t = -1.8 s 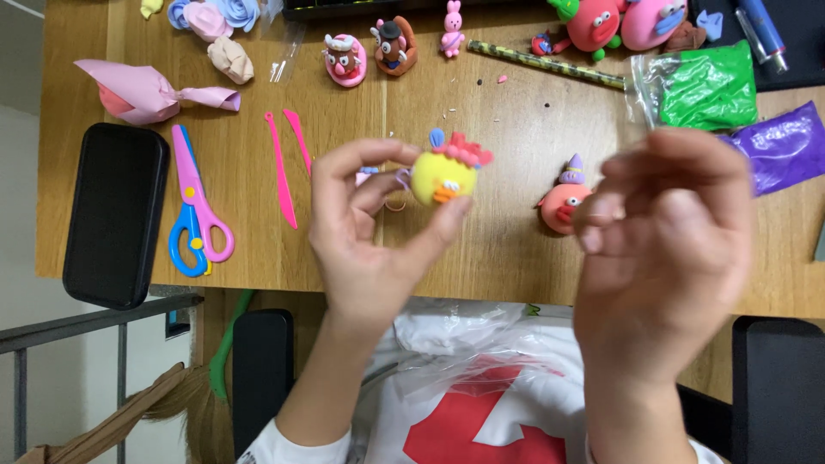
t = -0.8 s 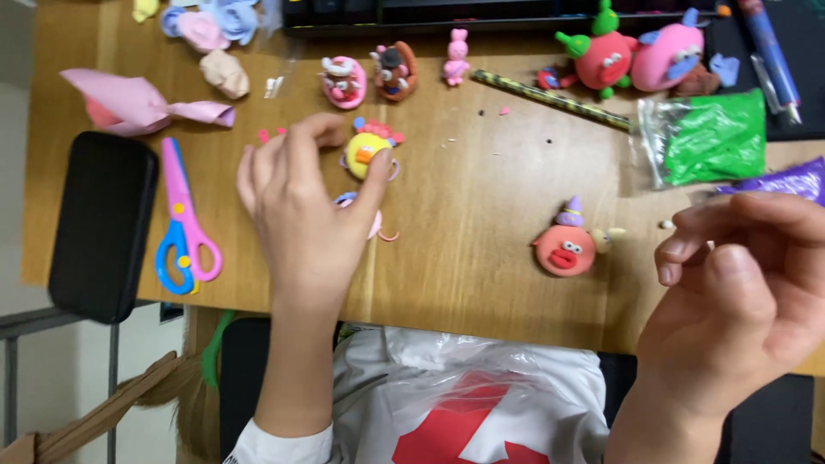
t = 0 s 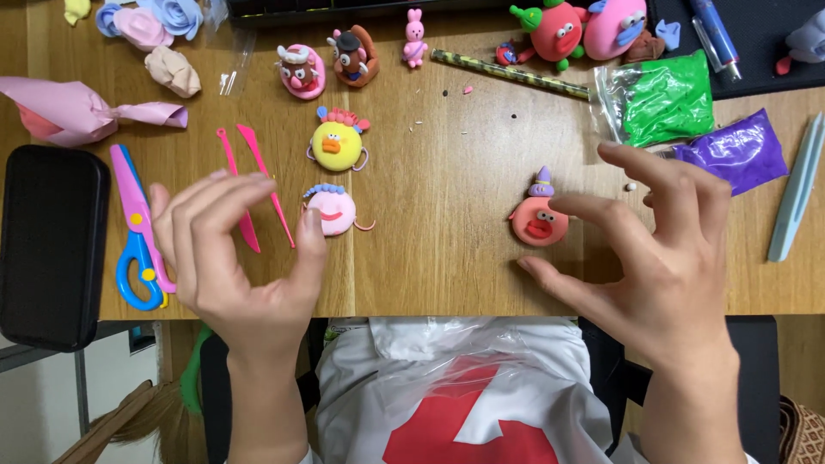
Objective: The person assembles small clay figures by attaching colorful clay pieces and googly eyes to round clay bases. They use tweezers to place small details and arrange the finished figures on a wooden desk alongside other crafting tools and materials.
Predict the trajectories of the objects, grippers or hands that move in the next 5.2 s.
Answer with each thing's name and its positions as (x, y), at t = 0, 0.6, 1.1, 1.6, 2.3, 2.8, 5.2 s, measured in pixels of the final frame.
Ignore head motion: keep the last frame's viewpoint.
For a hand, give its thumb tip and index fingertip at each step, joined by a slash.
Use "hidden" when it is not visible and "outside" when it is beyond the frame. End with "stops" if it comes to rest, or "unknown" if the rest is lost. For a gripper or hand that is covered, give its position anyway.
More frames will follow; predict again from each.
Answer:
coral clay face figure with cone hats: (540, 222) (543, 224) (538, 204) (395, 145) (420, 145) stops
pink clay smiley figure with blue hair: (331, 213) (331, 213) (331, 213) (331, 213) (338, 210) (431, 231) (501, 230)
left hand: (305, 204)/(271, 194) (303, 240)/(282, 230) (298, 231)/(275, 220) (327, 243)/(284, 193) (354, 235)/(338, 178) (454, 253)/(453, 202) (428, 88)/(426, 67)
right hand: (520, 250)/(559, 202) (524, 241)/(566, 203) (523, 228)/(551, 173) (379, 170)/(385, 106) (520, 270)/(539, 233) (661, 276)/(676, 252) outside

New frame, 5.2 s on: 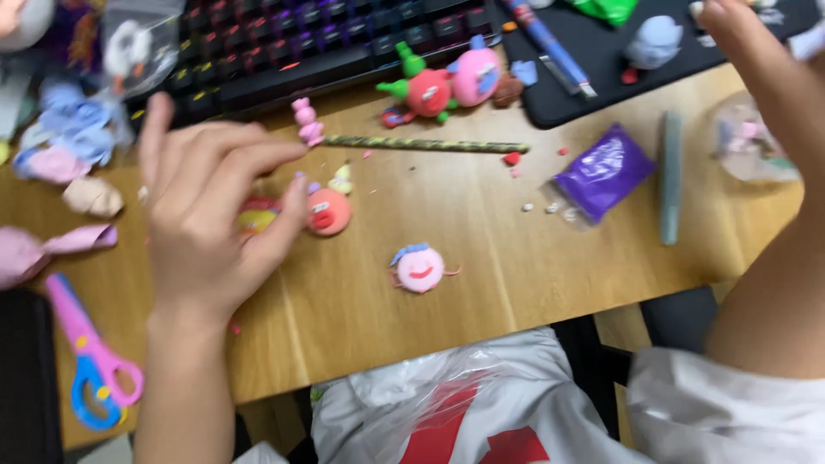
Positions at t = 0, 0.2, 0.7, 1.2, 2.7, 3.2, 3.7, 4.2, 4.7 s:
clear round container of clay figurines: (755, 139) (755, 139) (786, 124) (561, 249) (416, 405) (407, 399) (401, 409) (393, 404) (393, 412)
tiny pink and white clay figurine: (748, 131) (748, 131) (748, 131) (529, 284) (371, 424) (437, 379) (425, 356) (424, 354) hidden
small blue spiral clay cone: hidden hidden hidden (496, 284) hidden hidden hidden (383, 399) hidden
left hand: (302, 173)/(294, 158) (308, 178)/(302, 165) (305, 177)/(304, 162) (382, 264)/(347, 209) (342, 424)/(380, 337) (315, 412)/(374, 331) (323, 412)/(367, 351) (321, 409)/(361, 350) (334, 404)/(364, 335)
right hand: (746, 39)/(762, 20) outside (749, 160)/outside (568, 313)/(638, 213) (362, 446)/(366, 421) (411, 409)/(422, 387) (345, 460)/(351, 427) (329, 447)/(337, 427) (334, 448)/(376, 454)

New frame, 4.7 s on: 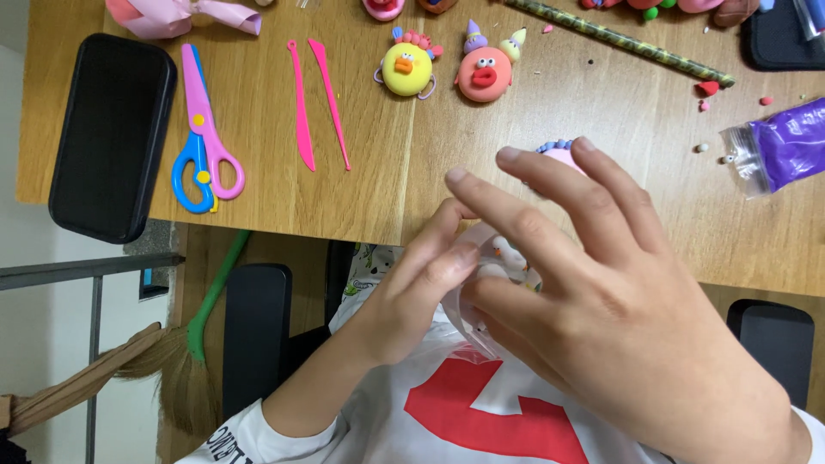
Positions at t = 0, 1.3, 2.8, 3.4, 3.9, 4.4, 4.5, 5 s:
clear round container of clay figurines: (503, 286) (657, 196) outside stops
zip bag of white clay: (463, 310) (463, 310) (463, 310) (463, 310) (456, 290) (454, 271) stops
left hand: (472, 241)/(504, 198) (711, 146)/(760, 114) (450, 104)/(460, 100) (302, 102)/(301, 94) (464, 354)/(455, 335) (457, 348)/(457, 346) stops
right hand: (464, 278)/(505, 301) (723, 263)/outside (728, 60)/(729, 60) (792, 133)/(783, 136) (506, 347)/(506, 338) (508, 351)/(502, 341) (500, 354)/(498, 347) (473, 342)/(473, 335)

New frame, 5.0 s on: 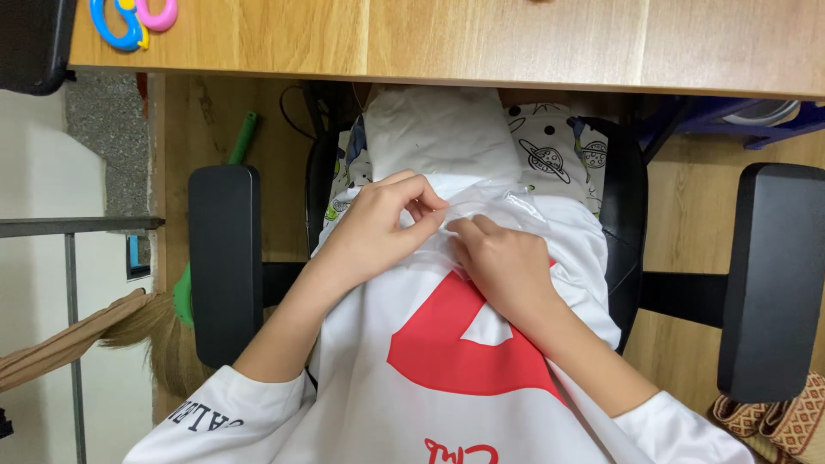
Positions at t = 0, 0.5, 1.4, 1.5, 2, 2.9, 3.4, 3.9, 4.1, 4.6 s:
zip bag of white clay: (442, 161) (442, 154) (442, 179) (438, 174) (440, 159) (491, 219) (475, 208) stops
left hand: (438, 217)/(441, 219) (444, 216)/(443, 219) (457, 290)/(474, 258) (474, 282)/(470, 262) (463, 262)/(472, 249) (352, 324)/(358, 321) (346, 280)/(340, 274) (389, 255)/(384, 250) (382, 246)/(380, 242) (379, 245)/(380, 246)
right hand: (462, 238)/(463, 231) (451, 224)/(461, 235) (708, 13)/outside (762, 22)/outside (529, 276)/(513, 247) (663, 321)/(665, 319) (600, 279)/(624, 214) (579, 263)/(594, 257) (575, 250)/(594, 239) (569, 242)/(589, 249)

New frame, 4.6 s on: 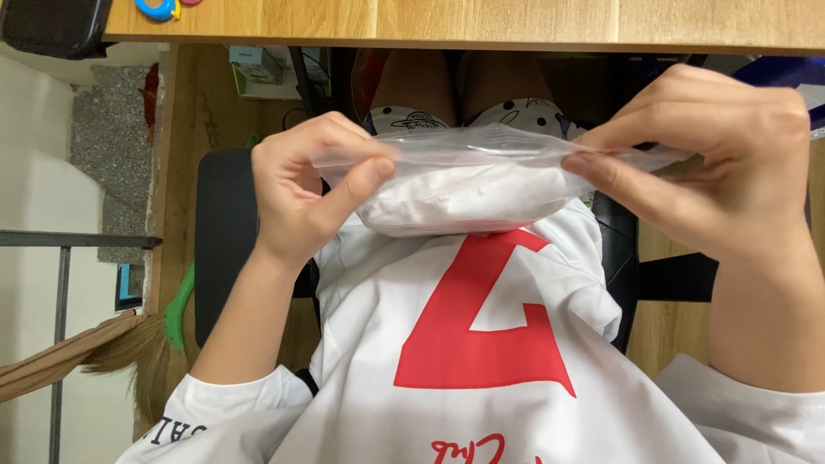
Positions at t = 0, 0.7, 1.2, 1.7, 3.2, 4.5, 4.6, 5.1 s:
zip bag of white clay: (470, 188) (464, 198) (472, 206) (470, 212) (440, 274) (489, 276) (483, 272) (474, 282)
left hand: (388, 162)/(388, 166) (405, 175)/(400, 186) (431, 188)/(421, 196) (445, 203)/(449, 199) (384, 326)/(382, 312) (471, 295)/(426, 297) (478, 303)/(437, 298) (472, 316)/(423, 327)
right hand: (562, 151)/(580, 154) (568, 175)/(573, 169) (517, 190)/(527, 166) (520, 166)/(527, 173) (474, 304)/(511, 298) (553, 271)/(559, 267) (535, 288)/(550, 266) (529, 312)/(515, 303)

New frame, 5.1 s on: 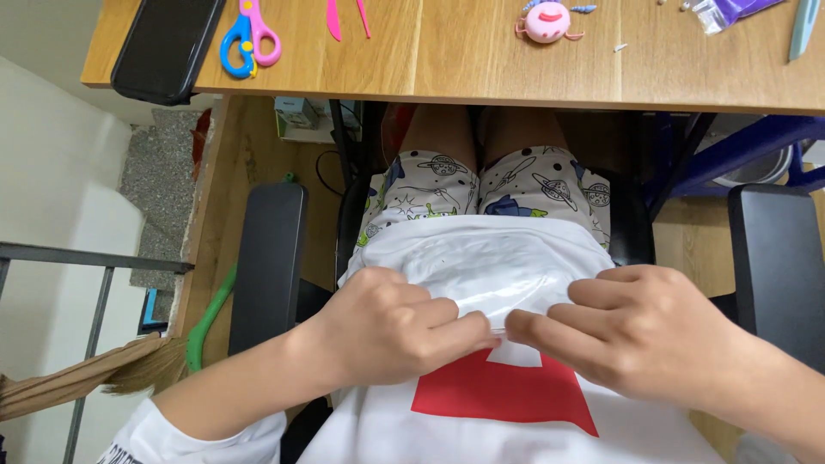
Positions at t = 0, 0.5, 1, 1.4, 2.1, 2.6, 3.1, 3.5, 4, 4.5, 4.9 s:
zip bag of white clay: (487, 281) (486, 281) (466, 276) (546, 211) (721, 233) (670, 98) stops
small white googly eye: hidden (659, 0) (659, 0) (659, 0) (659, 0) (659, 0) (659, 0) (659, 0) outside outside outside
left hand: (486, 325)/(442, 333) (470, 329)/(476, 317) (450, 299)/(442, 275) (442, 181)/(469, 175) (473, 20)/(478, 10) outside outside outside outside outside outside
right hand: (537, 324)/(525, 315) (517, 335)/(536, 317) (470, 377)/(462, 284) (595, 289)/(598, 230) outside/(814, 177) outside outside outside outside outside outside

